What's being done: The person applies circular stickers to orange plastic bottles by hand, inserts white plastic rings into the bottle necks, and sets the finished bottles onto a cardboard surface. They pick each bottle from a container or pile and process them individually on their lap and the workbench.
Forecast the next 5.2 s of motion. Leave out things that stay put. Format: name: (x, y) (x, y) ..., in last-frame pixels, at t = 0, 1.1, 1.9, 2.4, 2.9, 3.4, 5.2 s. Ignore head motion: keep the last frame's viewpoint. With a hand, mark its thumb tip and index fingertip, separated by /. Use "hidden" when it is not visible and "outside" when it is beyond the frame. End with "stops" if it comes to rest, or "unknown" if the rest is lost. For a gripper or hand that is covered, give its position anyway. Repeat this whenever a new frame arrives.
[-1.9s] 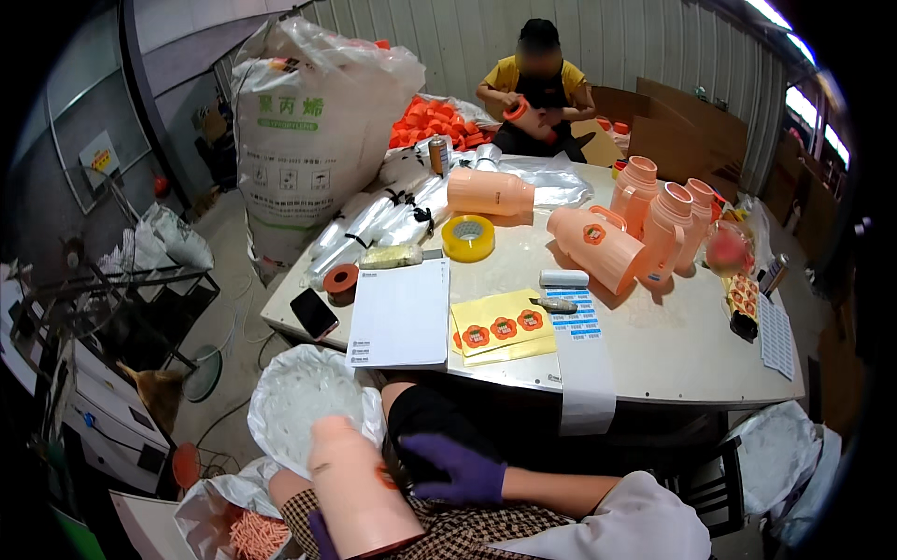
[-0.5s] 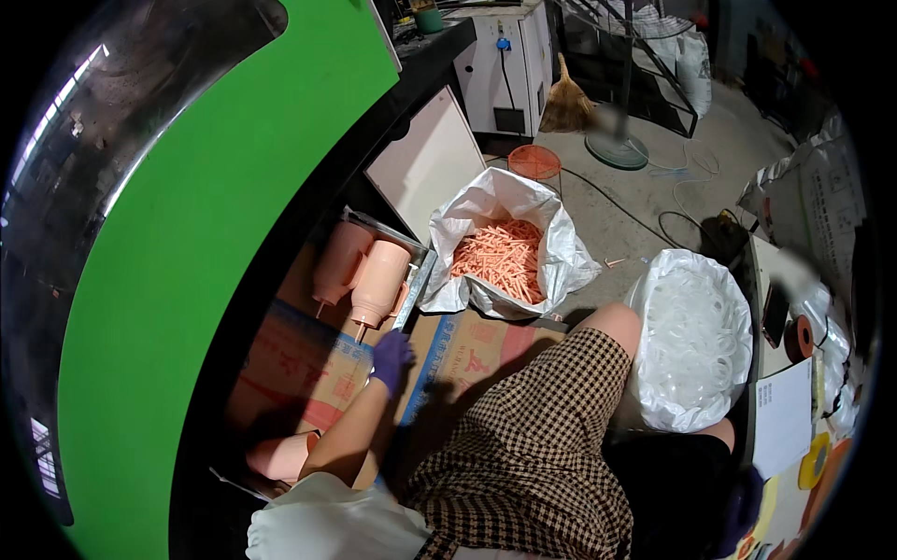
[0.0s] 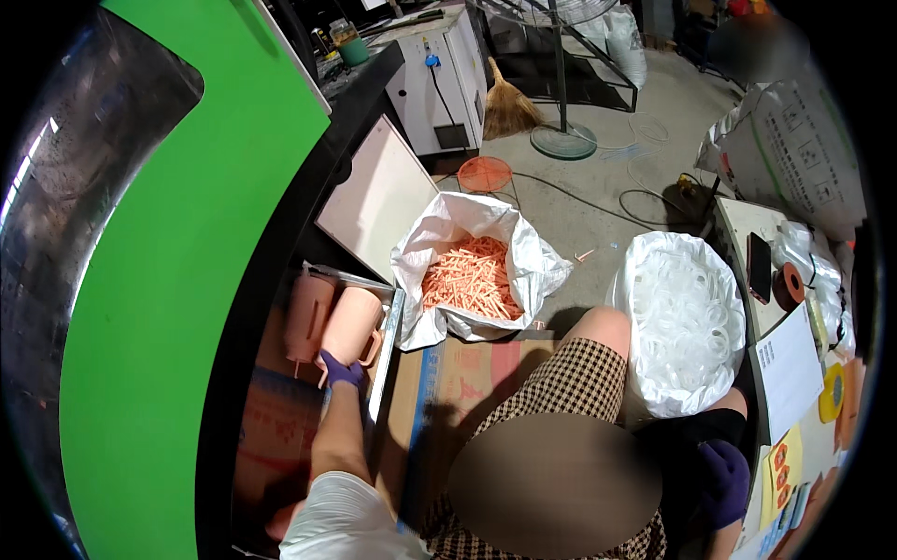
peach plastic bottle: (352, 325) (524, 355) (525, 385) (529, 383) (535, 383) (542, 387) (668, 414)
translucent white plastic ring: hidden hidden (710, 345) (597, 362) (579, 416) (591, 394) hidden
left hand: (318, 346)/(340, 345) (536, 384)/(537, 340) (536, 413)/(523, 365) (539, 408)/(526, 365) (555, 401)/(548, 359) (560, 401)/(557, 362) (592, 487)/(609, 504)
right hand: (706, 471)/(705, 449) (542, 432)/(537, 389) (716, 343)/(717, 341) (613, 352)/(614, 327) (588, 442)/(583, 424) (598, 414)/(593, 398) (755, 538)/(766, 533)

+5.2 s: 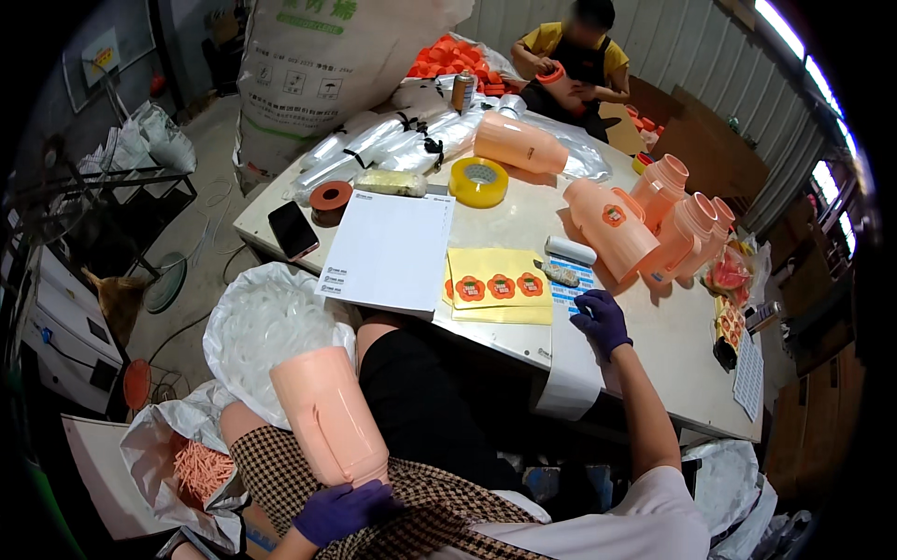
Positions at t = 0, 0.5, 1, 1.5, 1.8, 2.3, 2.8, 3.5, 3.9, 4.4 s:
peach plastic bottle: (329, 417) (345, 418) (352, 415) (304, 417) (321, 435) (334, 448) (340, 463) (341, 458) (343, 457) (352, 454)
small blue and white sticker: hidden (483, 337) (328, 377) hidden hidden hidden (408, 487) (407, 485) (410, 485) hidden
round orange flower sticker: (469, 288) (469, 288) (469, 288) (469, 288) (469, 288) (469, 288) (469, 288) (473, 268) (490, 278) (377, 442)
left hand: (369, 507)/(396, 498) (369, 493)/(379, 473) (386, 506)/(399, 492) (273, 479)/(259, 461) (276, 391)/(268, 368) (313, 373)/(314, 357) (261, 402)/(269, 409) (269, 401)/(281, 405) (285, 401)/(290, 400) (290, 388)/(297, 385)
right hand: (572, 317)/(576, 301) (487, 333)/(492, 328) (330, 377)/(338, 365) (391, 464)/(372, 461) (433, 455)/(421, 453) (467, 276)/(475, 268) (472, 289)/(471, 250) (475, 269)/(480, 257) (492, 272)/(483, 272) (391, 429)/(370, 377)

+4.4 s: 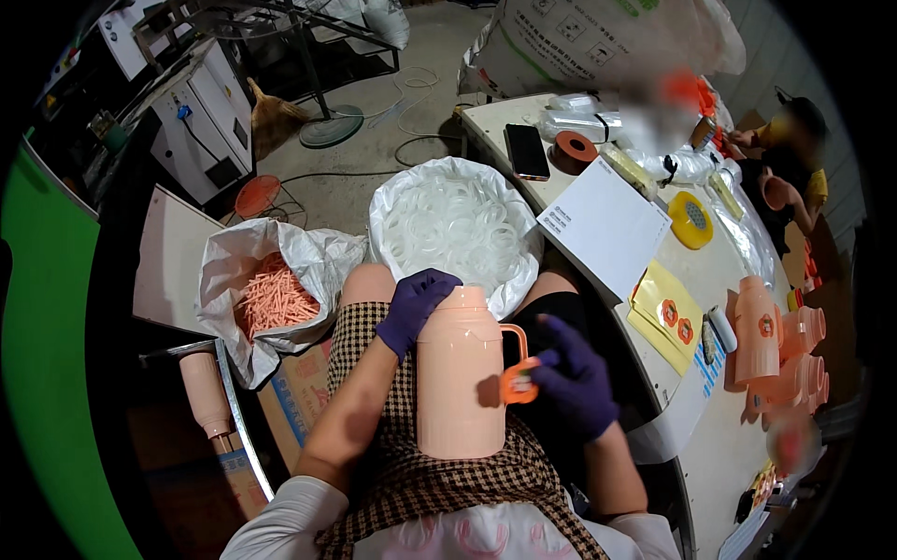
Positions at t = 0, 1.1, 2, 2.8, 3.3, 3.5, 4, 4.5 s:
peach plastic bottle: (460, 375) (448, 386) (460, 388) (460, 388) (468, 378) (482, 380) stops
round orange flower sticker: (520, 382) (485, 381) (499, 376) (499, 376) hidden hidden hidden hidden
clear label with black text: hidden hidden hidden (652, 216) (475, 364) (493, 367) (489, 357) (485, 353)
small tape-wrapped knife: (708, 343) (708, 343) (630, 209) (649, 244) (504, 369) (520, 375) (518, 369) (658, 319)
left hand: (449, 284)/(456, 285) (464, 279)/(448, 286) (572, 277)/(584, 253) (570, 254)/(585, 237) (450, 328)/(458, 295) (461, 332)/(473, 302) (477, 331)/(480, 302) (484, 365)/(452, 313)
right hand: (534, 378)/(543, 321) (498, 446)/(499, 411) (623, 211)/(622, 203) (642, 267)/(641, 239) (507, 388)/(494, 362) (520, 393)/(509, 367) (513, 388)/(505, 360) (647, 338)/(654, 302)

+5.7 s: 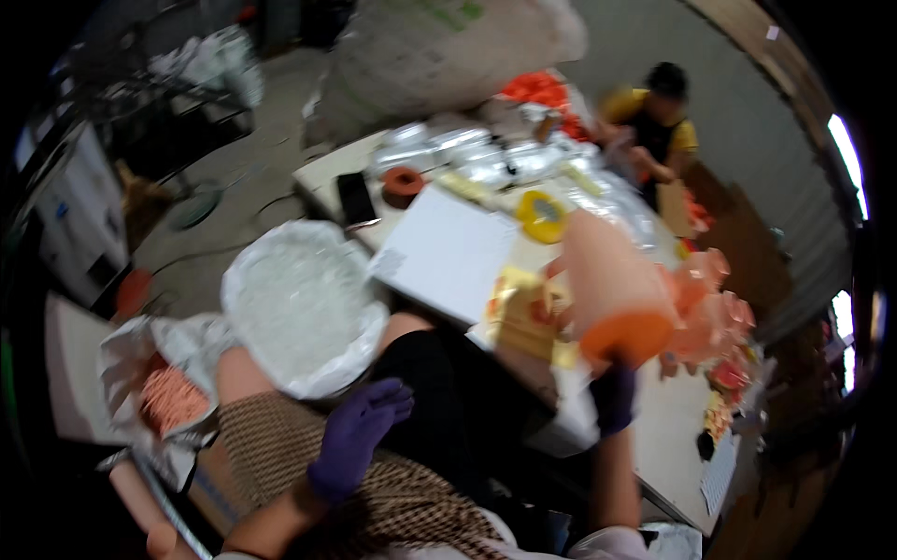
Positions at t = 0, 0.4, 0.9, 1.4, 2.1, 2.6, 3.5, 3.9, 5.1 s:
peach plastic bottle: (612, 287) (616, 222) (614, 159) (614, 159) (614, 159) (614, 159) hidden hidden hidden
peach plastic bottle: hidden (169, 557) (183, 559) hidden hidden (221, 466) (123, 424) (191, 466) (206, 452)
translucent white plastic ring: hidden hidden hidden hidden hidden hidden hidden (333, 277) (234, 462)
left hand: (389, 408)/(398, 380) (218, 485)/(214, 477) (175, 549)/(172, 538) (115, 406)/(112, 399) (117, 509)/(104, 507) (245, 473)/(209, 453) (151, 434)/(103, 423) (236, 473)/(191, 452) (256, 478)/(204, 442)
right hand: (603, 360)/(607, 340) (500, 341)/(496, 320) (274, 462)/(248, 422) (212, 390)/(208, 383) (233, 418)/(211, 398) (257, 500)/(227, 474) (332, 339)/(325, 327) (339, 291)/(334, 284) (234, 472)/(225, 468)

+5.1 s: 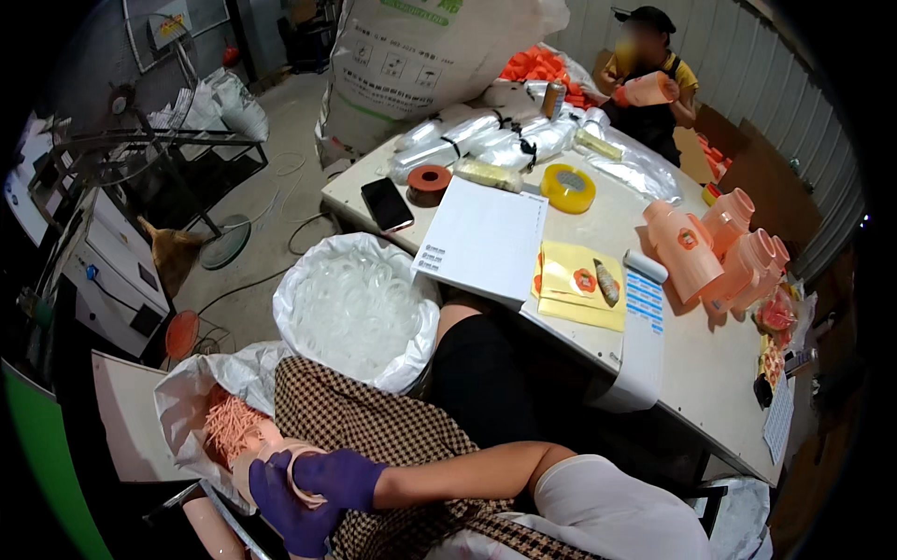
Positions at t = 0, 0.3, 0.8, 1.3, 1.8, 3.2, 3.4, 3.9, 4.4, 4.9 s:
peach plastic bottle: (278, 469) (276, 469) (342, 425) (373, 419) (394, 418) (418, 427) (413, 415) stops
small blue and white sticker: hidden hidden hidden (666, 338) (379, 365) hidden hidden hidden hidden hidden
small tape-wrapped knife: (607, 283) (607, 283) (607, 283) (607, 283) (607, 283) (596, 275) (601, 286) (609, 305) (601, 306) (601, 305)
left hand: (329, 488)/(274, 461) (330, 485)/(278, 451) (391, 514)/(381, 504) (405, 501)/(414, 493) (420, 497)/(451, 491) (398, 349)/(404, 328) (553, 334)/(566, 299) (568, 323)/(569, 292) stops
right hand: (307, 486)/(297, 483) (319, 497)/(311, 494) (601, 353)/(605, 338) (656, 334)/(664, 331) (380, 353)/(388, 354) (591, 279)/(599, 258) (598, 275)/(599, 258) (606, 314)/(606, 298) (596, 303)/(597, 297) (595, 302)/(595, 296)

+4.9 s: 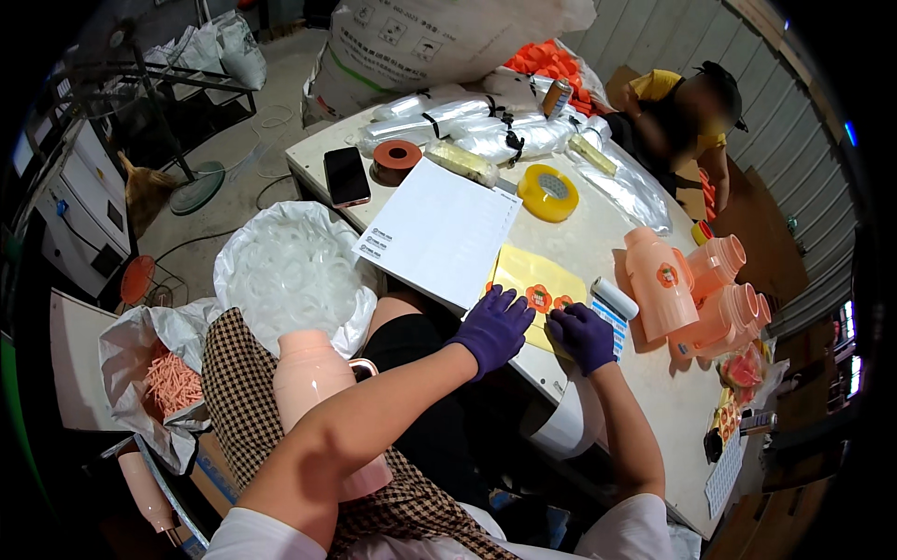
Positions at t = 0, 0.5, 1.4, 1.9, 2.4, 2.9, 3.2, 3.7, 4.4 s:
peach plastic bottle: (324, 410) (324, 410) (310, 431) (320, 431) (335, 434) (340, 423) (340, 423) (340, 423) (352, 427)
round orange flower sticker: (562, 304) (638, 239) (329, 446) (330, 438) (366, 422) (378, 421) (378, 421) (378, 421) hidden
clear label with black text: hidden hidden hidden hidden hidden (386, 239) (386, 239) (395, 239) (298, 423)
small tape-wrapped knife: (558, 326) (638, 265) (358, 449) (365, 438) (486, 371) (414, 261) (421, 260) (422, 237) (355, 415)
left hand: (518, 336)/(528, 308) (520, 339)/(537, 323) (303, 363)/(298, 334) (330, 422)/(302, 333) (334, 356)/(329, 348) (376, 270)/(374, 234) (386, 270)/(390, 260) (387, 271)/(392, 257) (330, 345)/(337, 322)
right hand: (552, 321)/(554, 314) (651, 251)/(638, 249) (355, 464)/(342, 451) (365, 461)/(337, 446) (480, 377)/(480, 354) (417, 268)/(416, 257) (424, 265)/(424, 256) (418, 238)/(414, 224) (373, 422)/(337, 417)

